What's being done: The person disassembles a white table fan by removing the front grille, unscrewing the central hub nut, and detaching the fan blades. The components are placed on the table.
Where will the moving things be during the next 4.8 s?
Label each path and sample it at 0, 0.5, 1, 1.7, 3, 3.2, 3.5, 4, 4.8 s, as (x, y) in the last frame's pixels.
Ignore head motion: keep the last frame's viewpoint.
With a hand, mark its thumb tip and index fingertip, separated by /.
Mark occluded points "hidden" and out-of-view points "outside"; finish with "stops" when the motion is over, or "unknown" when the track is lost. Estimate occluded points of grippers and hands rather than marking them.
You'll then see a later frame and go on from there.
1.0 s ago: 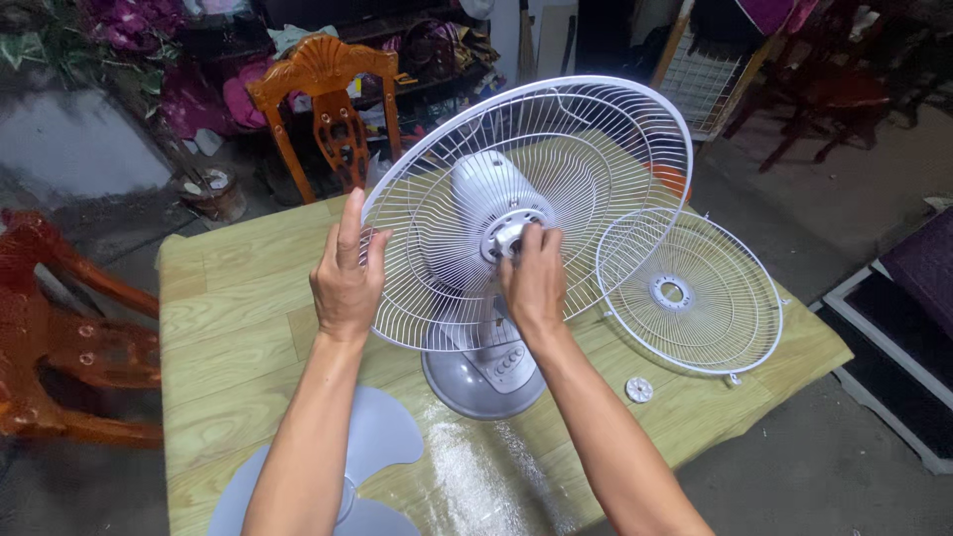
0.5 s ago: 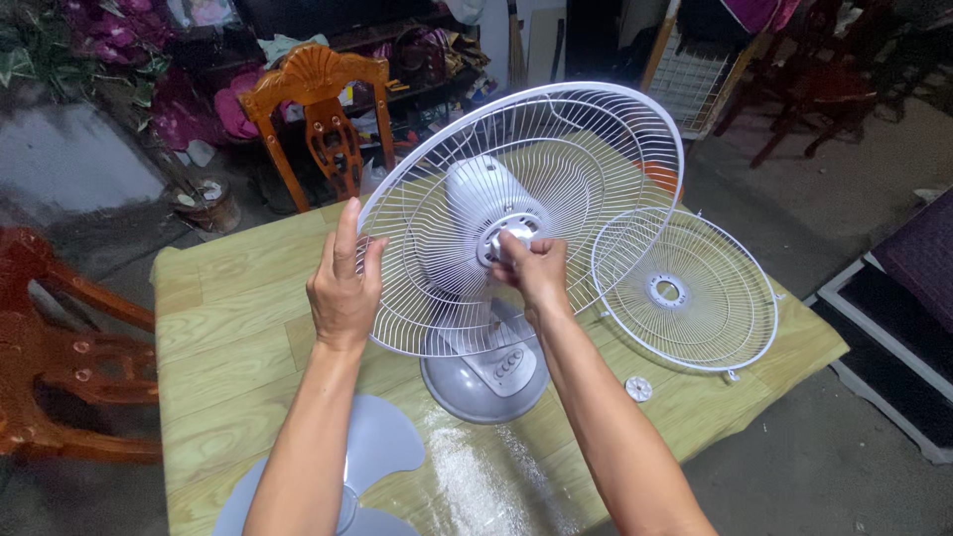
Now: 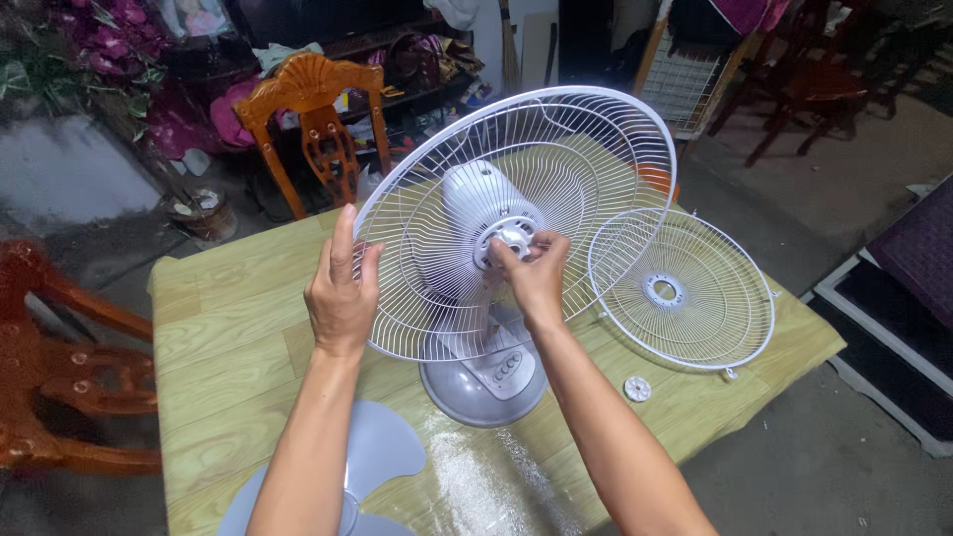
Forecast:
right hand: (495, 245)/(538, 236) (508, 263)/(515, 232) (488, 255)/(528, 244) (487, 244)/(519, 238) (484, 248)/(527, 238) (489, 266)/(509, 230) (494, 245)/(526, 249) (492, 247)/(538, 225) (493, 249)/(533, 242)

